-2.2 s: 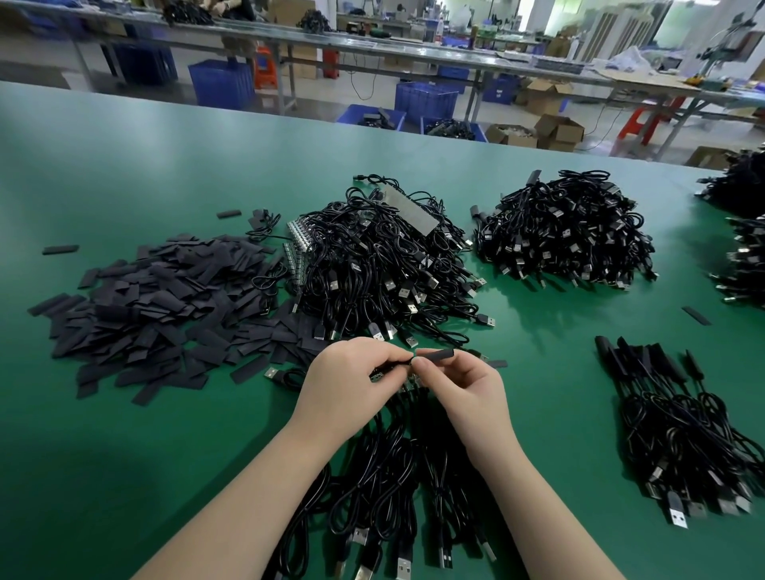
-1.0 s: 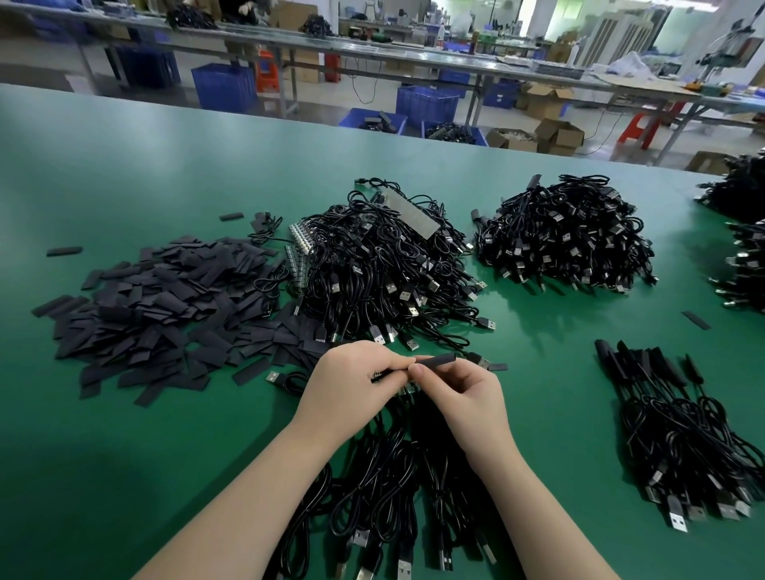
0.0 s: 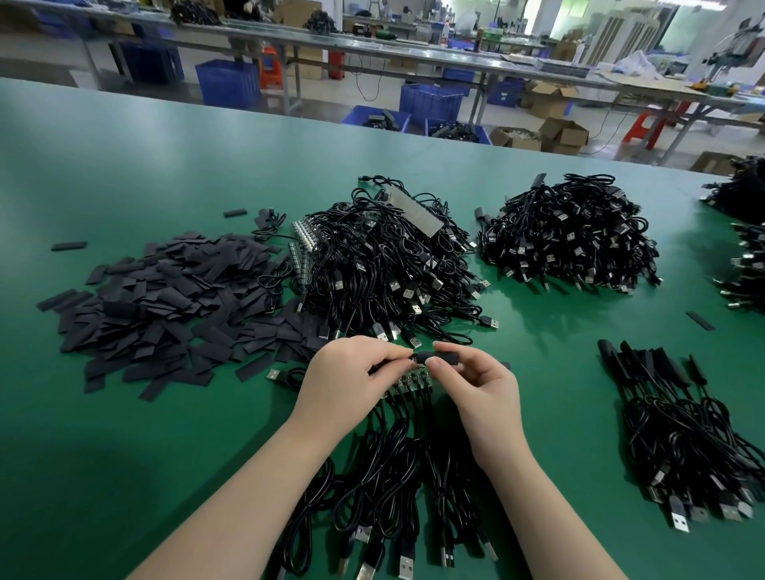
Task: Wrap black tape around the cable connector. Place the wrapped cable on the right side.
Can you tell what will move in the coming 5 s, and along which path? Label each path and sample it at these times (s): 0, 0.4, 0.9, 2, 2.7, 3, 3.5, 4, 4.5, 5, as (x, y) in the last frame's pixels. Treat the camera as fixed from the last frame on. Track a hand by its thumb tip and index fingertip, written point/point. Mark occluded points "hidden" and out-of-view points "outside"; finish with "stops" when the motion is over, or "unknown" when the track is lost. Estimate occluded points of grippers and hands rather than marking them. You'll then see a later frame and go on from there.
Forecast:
black USB cable with small circuit board: (382, 365) (385, 367) (387, 368) (377, 359) (380, 361) (392, 369) (409, 364) (695, 318) hidden hidden
flat black sleeve: (436, 358) (441, 358) (444, 362) (427, 339) (422, 340) (443, 349) (452, 344) (707, 242) hidden hidden
left hand: (409, 359)/(413, 348) (412, 363)/(415, 351) (410, 363)/(417, 351) (404, 352)/(407, 333) (403, 356)/(406, 335) (410, 365)/(423, 340) (407, 366)/(418, 352) (413, 360)/(408, 303) (415, 371)/(408, 353) (417, 365)/(405, 335)
right hand: (425, 362)/(432, 344) (426, 361)/(432, 345) (420, 370)/(423, 364) (430, 358)/(452, 319) (421, 362)/(440, 320) (421, 356)/(417, 369) (416, 363)/(413, 359) (700, 283)/(687, 285) (496, 348)/(499, 339) (421, 368)/(428, 356)

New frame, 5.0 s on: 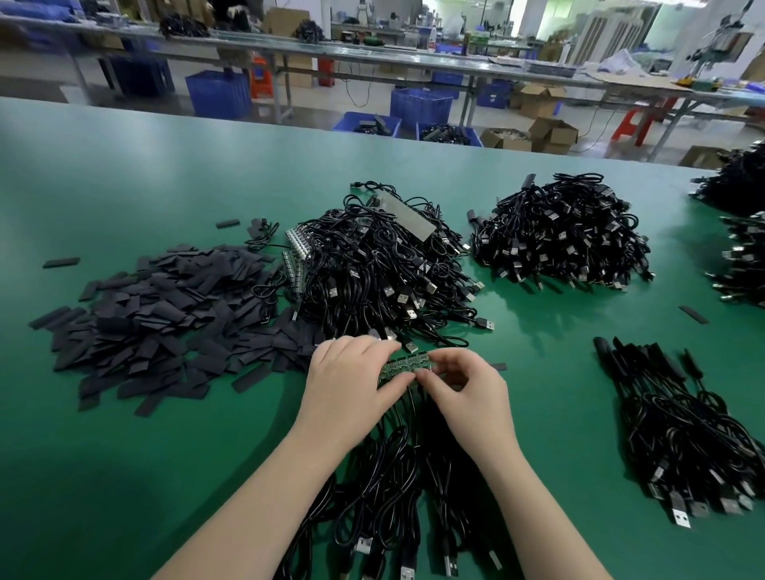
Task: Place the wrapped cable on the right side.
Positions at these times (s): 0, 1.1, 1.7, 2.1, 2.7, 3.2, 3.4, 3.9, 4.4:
black USB cable with small circuit board: hidden hidden hidden hidden (448, 494) (450, 495) (448, 495) (445, 482) (445, 475)
left hand: (413, 370)/(401, 340) (413, 360)/(412, 360) (413, 359)/(413, 345) (418, 364)/(419, 357) (420, 368)/(424, 370) (419, 373)/(424, 374) (418, 369)/(419, 371) (415, 368)/(421, 362) (412, 366)/(409, 368)
right hand: (417, 373)/(424, 360) (424, 365)/(425, 368) (427, 362)/(428, 363) (425, 363)/(427, 353) (425, 371)/(422, 367) (425, 369)/(421, 373) (423, 364)/(422, 371) (416, 364)/(420, 360) (414, 357)/(417, 362)

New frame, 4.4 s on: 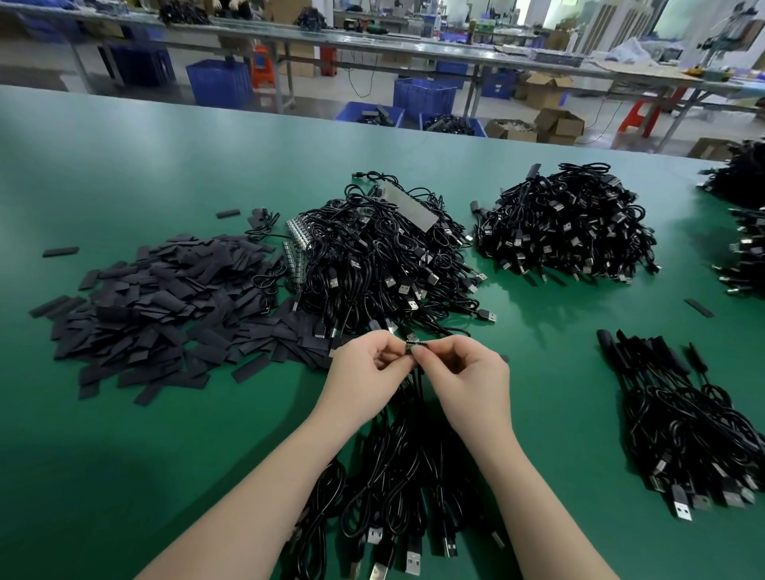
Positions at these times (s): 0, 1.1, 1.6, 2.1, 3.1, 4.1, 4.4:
bunch of black USB cables on a green circuit board strip: (394, 469) (386, 470) (378, 480) stops
black USB cable with small circuit board: (445, 466) (474, 280) (401, 346) (334, 314) (305, 281) (395, 350) (392, 363)
left hand: (413, 357)/(410, 360) (383, 310)/(380, 277) (392, 349)/(399, 348) (354, 314)/(363, 305) (293, 283)/(301, 285) (401, 353)/(410, 333) (409, 368)/(410, 347)
right hand: (414, 349)/(418, 353) (476, 261)/(491, 259) (418, 324)/(416, 327) (291, 220)/(289, 218) (290, 320)/(292, 326) (423, 348)/(429, 330) (419, 350)/(431, 348)

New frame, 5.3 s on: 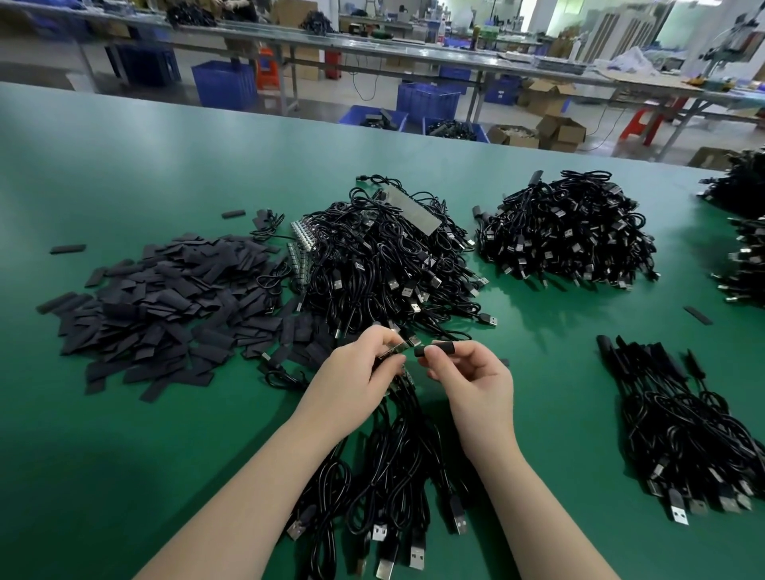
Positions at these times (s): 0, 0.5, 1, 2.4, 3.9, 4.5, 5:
black USB cable with small circuit board: (387, 355) (388, 358) (390, 359) (393, 372) (387, 361) (390, 364) (621, 352)
flat black sleeve: (438, 348) (442, 348) (439, 349) (438, 352) (430, 345) (445, 334) (650, 254)
left hand: (401, 356)/(403, 346) (407, 364)/(412, 342) (404, 356)/(413, 342) (419, 377)/(428, 334) (403, 357)/(411, 340) (408, 362)/(419, 340) (380, 334)/(384, 307)
right hand: (425, 350)/(429, 347) (430, 346)/(435, 349) (428, 351)/(434, 347) (427, 353)/(431, 348) (415, 352)/(436, 314) (422, 347)/(413, 353) (633, 287)/(618, 298)

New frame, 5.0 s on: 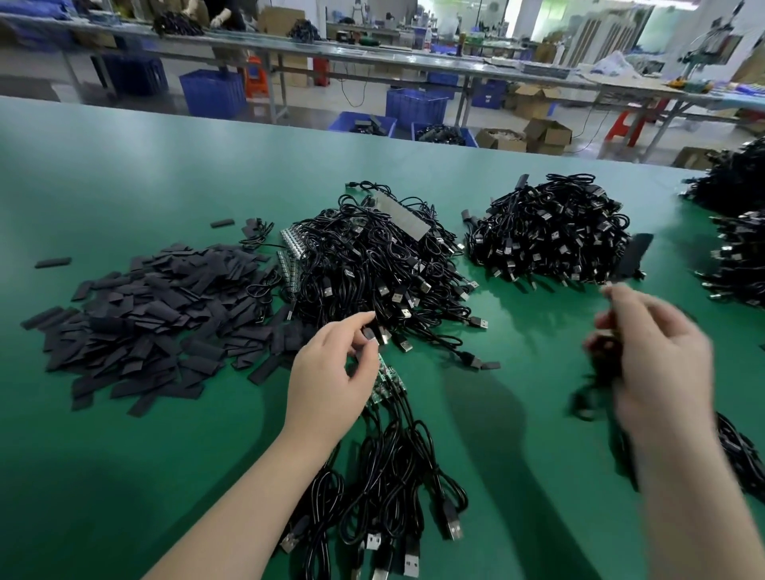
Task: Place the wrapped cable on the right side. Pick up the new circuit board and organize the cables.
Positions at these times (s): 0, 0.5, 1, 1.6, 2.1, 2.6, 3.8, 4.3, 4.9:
black USB cable with small circuit board: hidden (370, 368) (272, 308) (168, 287) (210, 277) (247, 294) (375, 385) (373, 377) (373, 377)
flat black sleeve: hidden hidden hidden hidden hidden (300, 319) (419, 375) (419, 364) (421, 369)
left hand: (371, 341)/(375, 313) (387, 361)/(377, 360) (263, 264)/(267, 264) (141, 257)/(147, 247) (207, 264)/(206, 244) (249, 277)/(253, 260) (419, 388)/(416, 351) (401, 371)/(406, 352) (399, 371)/(403, 347)
right hand: (617, 288)/(603, 299) (500, 338)/(518, 310) (368, 345)/(359, 341) (272, 349)/(260, 349) (264, 358)/(261, 360) (310, 324)/(294, 310) (428, 362)/(420, 345) (408, 373)/(410, 346) (403, 371)/(405, 363)

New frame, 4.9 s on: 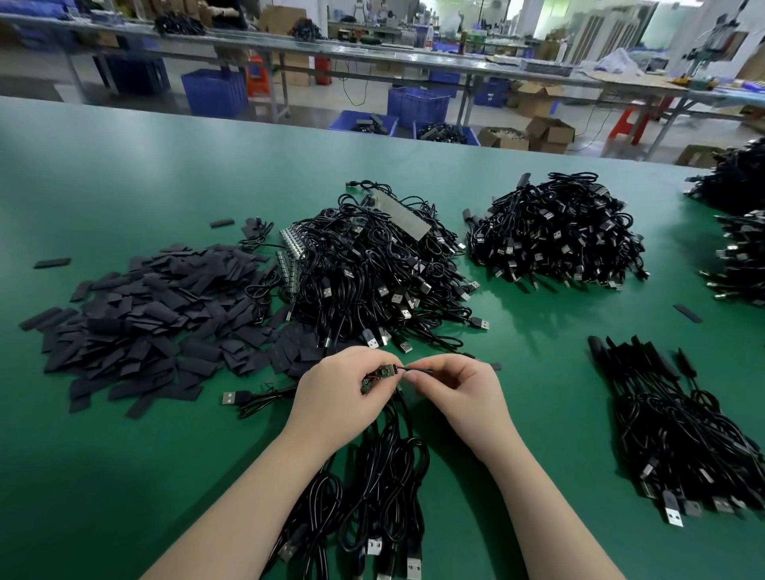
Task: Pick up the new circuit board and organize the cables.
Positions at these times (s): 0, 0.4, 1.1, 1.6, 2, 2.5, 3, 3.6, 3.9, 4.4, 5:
flat black sleeve: (421, 371) (420, 359) (429, 359) (430, 358) (432, 357) (430, 358) (430, 358) (427, 358) (418, 361) (425, 356) (425, 358)
left hand: (398, 373)/(402, 349) (399, 360)/(407, 351) (389, 367)/(405, 342) (397, 376)/(412, 346) (396, 374)/(411, 346) (397, 374)/(413, 350) (396, 374)/(412, 349) (399, 374)/(412, 343) (407, 377)/(406, 327) (397, 365)/(405, 354) (397, 370)/(407, 358)
right hand: (402, 373)/(404, 364) (406, 365)/(404, 355) (413, 360)/(415, 351) (418, 363)/(420, 353) (419, 362)/(421, 351) (418, 362)/(417, 354) (417, 364)/(418, 355) (415, 366)/(416, 355) (408, 368)/(405, 356) (416, 359)/(412, 351) (404, 365)/(401, 368)

